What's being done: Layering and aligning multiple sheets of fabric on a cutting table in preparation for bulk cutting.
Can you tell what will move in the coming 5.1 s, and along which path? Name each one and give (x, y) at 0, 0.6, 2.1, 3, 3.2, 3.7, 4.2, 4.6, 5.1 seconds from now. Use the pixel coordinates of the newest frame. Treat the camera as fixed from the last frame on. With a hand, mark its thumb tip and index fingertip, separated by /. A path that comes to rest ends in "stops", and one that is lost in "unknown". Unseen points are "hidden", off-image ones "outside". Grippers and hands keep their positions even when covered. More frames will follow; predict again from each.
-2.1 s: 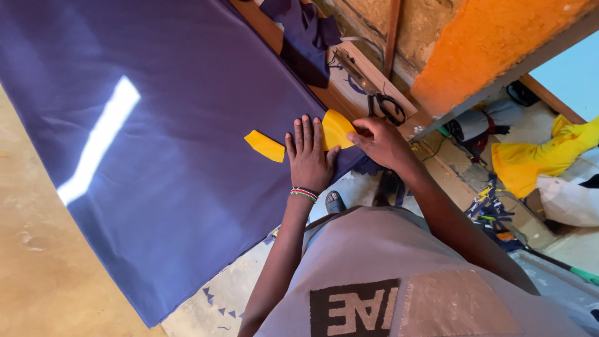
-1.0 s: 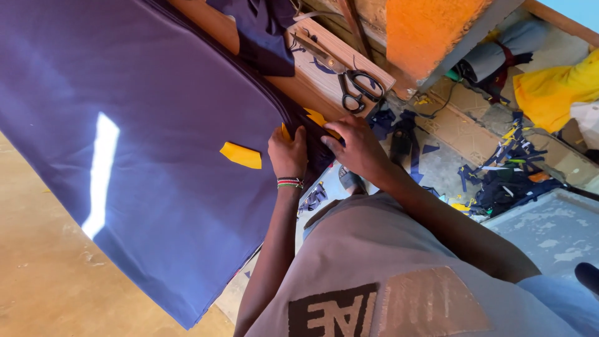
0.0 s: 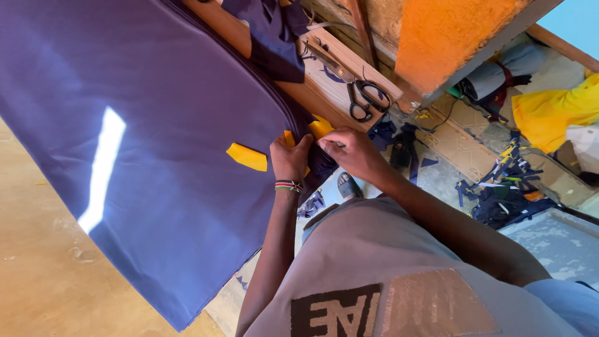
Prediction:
wide yellow pattern piece: (289, 139) (286, 145) (287, 146) (287, 147) (286, 148) (285, 151) (286, 153) stops
stack of navy fabric layers: (168, 150) (165, 159) (162, 169) (163, 176) (164, 178) (162, 179) (160, 183) (159, 185) (157, 187)
left hand: (311, 136)/(303, 142) (305, 140)/(302, 149) (304, 140)/(301, 152) (304, 143)/(304, 152) (304, 143)/(304, 153) (305, 144)/(299, 162) (304, 146)/(295, 167) (302, 147)/(298, 155) (300, 146)/(292, 169)
right hand: (321, 144)/(319, 142) (317, 141)/(317, 134) (313, 145)/(313, 138) (310, 150)/(312, 141) (315, 147)/(315, 141) (315, 147)/(313, 143) (314, 150)/(314, 143) (308, 151)/(310, 146) (304, 151)/(309, 144)

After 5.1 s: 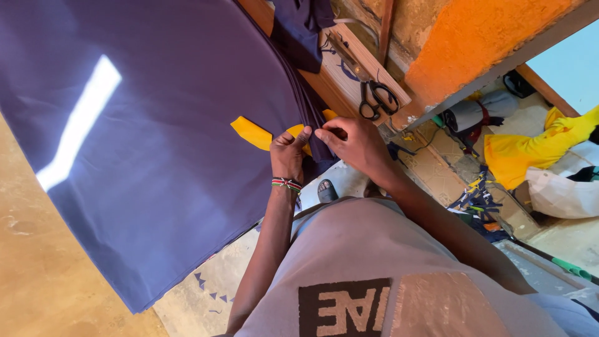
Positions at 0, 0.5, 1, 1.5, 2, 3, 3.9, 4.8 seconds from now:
wide yellow pattern piece: (297, 132) (296, 132) (297, 135) (303, 139) (304, 140) (316, 132) (314, 143) (293, 183)
stack of navy fabric layers: (164, 131) (164, 133) (162, 136) (163, 141) (165, 142) (173, 148) stops
left hand: (313, 125)/(302, 146) (309, 128)/(306, 141) (309, 127)/(309, 136) (310, 128)/(310, 132) (310, 128)/(311, 131) (311, 121)/(311, 114) (309, 146)/(299, 131) (70, 332)/(86, 315)
right hand: (319, 128)/(323, 124) (323, 127)/(320, 124) (321, 129)/(321, 127) (318, 130)/(321, 128) (316, 132)/(318, 128) (320, 122)/(315, 112) (291, 136)/(287, 133) (103, 311)/(94, 297)

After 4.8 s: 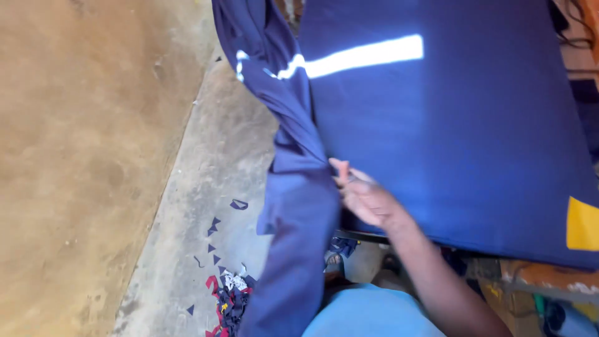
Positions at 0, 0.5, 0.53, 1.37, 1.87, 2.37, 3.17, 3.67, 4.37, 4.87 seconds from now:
navy fabric sheet: (295, 168) (276, 175) (278, 177) (180, 152) (179, 184) (190, 142) (195, 160) (180, 166) (185, 172) (165, 160)
left hand: (273, 169)/(280, 169) (171, 246)/(184, 230) (185, 250)/(197, 234) unknown
right hand: (335, 180)/(324, 163) (287, 224)/(282, 221) (285, 227)/(282, 222) (214, 253)/(222, 256) (222, 268)/(230, 251) (205, 245)/(217, 251) (210, 272)/(219, 276) (183, 274)/(199, 282) (186, 269)/(188, 264) (182, 267)/(182, 261)

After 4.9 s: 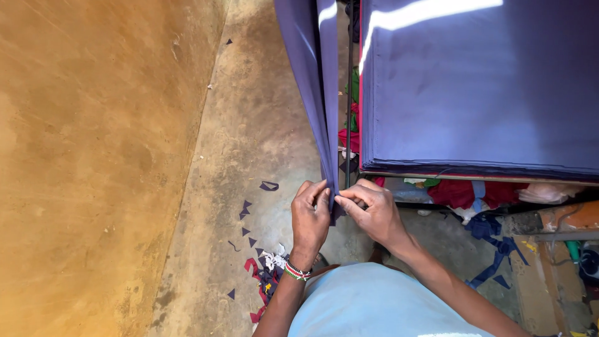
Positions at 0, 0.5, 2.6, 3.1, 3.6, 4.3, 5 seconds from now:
navy fabric sheet: (316, 94) (311, 100) (168, 73) (244, 26) (407, 3) (533, 26) (538, 57)
right hand: (340, 201)/(339, 195) (340, 191)/(339, 186) (303, 190)/(301, 192) (393, 144)/(393, 153) (577, 118)/(582, 119) outside outside

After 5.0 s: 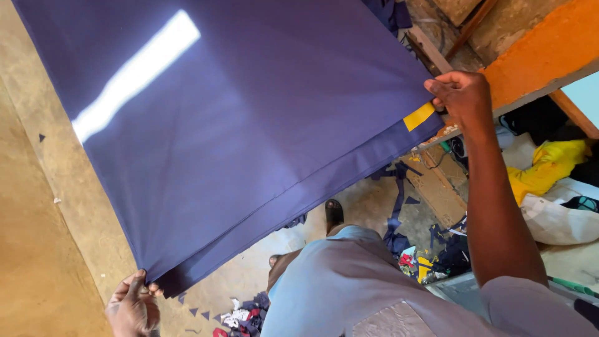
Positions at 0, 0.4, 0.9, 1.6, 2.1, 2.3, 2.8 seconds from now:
navy fabric sheet: (239, 112) (235, 133) (259, 150) (245, 116) (258, 127) (265, 120) (252, 126)
left hand: (141, 272)/(140, 276) (154, 285)/(153, 286) (160, 287)/(156, 290) (162, 293)/(159, 294) (159, 298)/(162, 295) (137, 278)/(113, 282) (187, 245)/(154, 240)
right hand: (426, 84)/(433, 83) (429, 110)/(436, 107) (428, 120)/(434, 116) (426, 127)/(431, 123) (433, 124)/(439, 120) (432, 125)/(439, 121) (429, 128)/(434, 124)

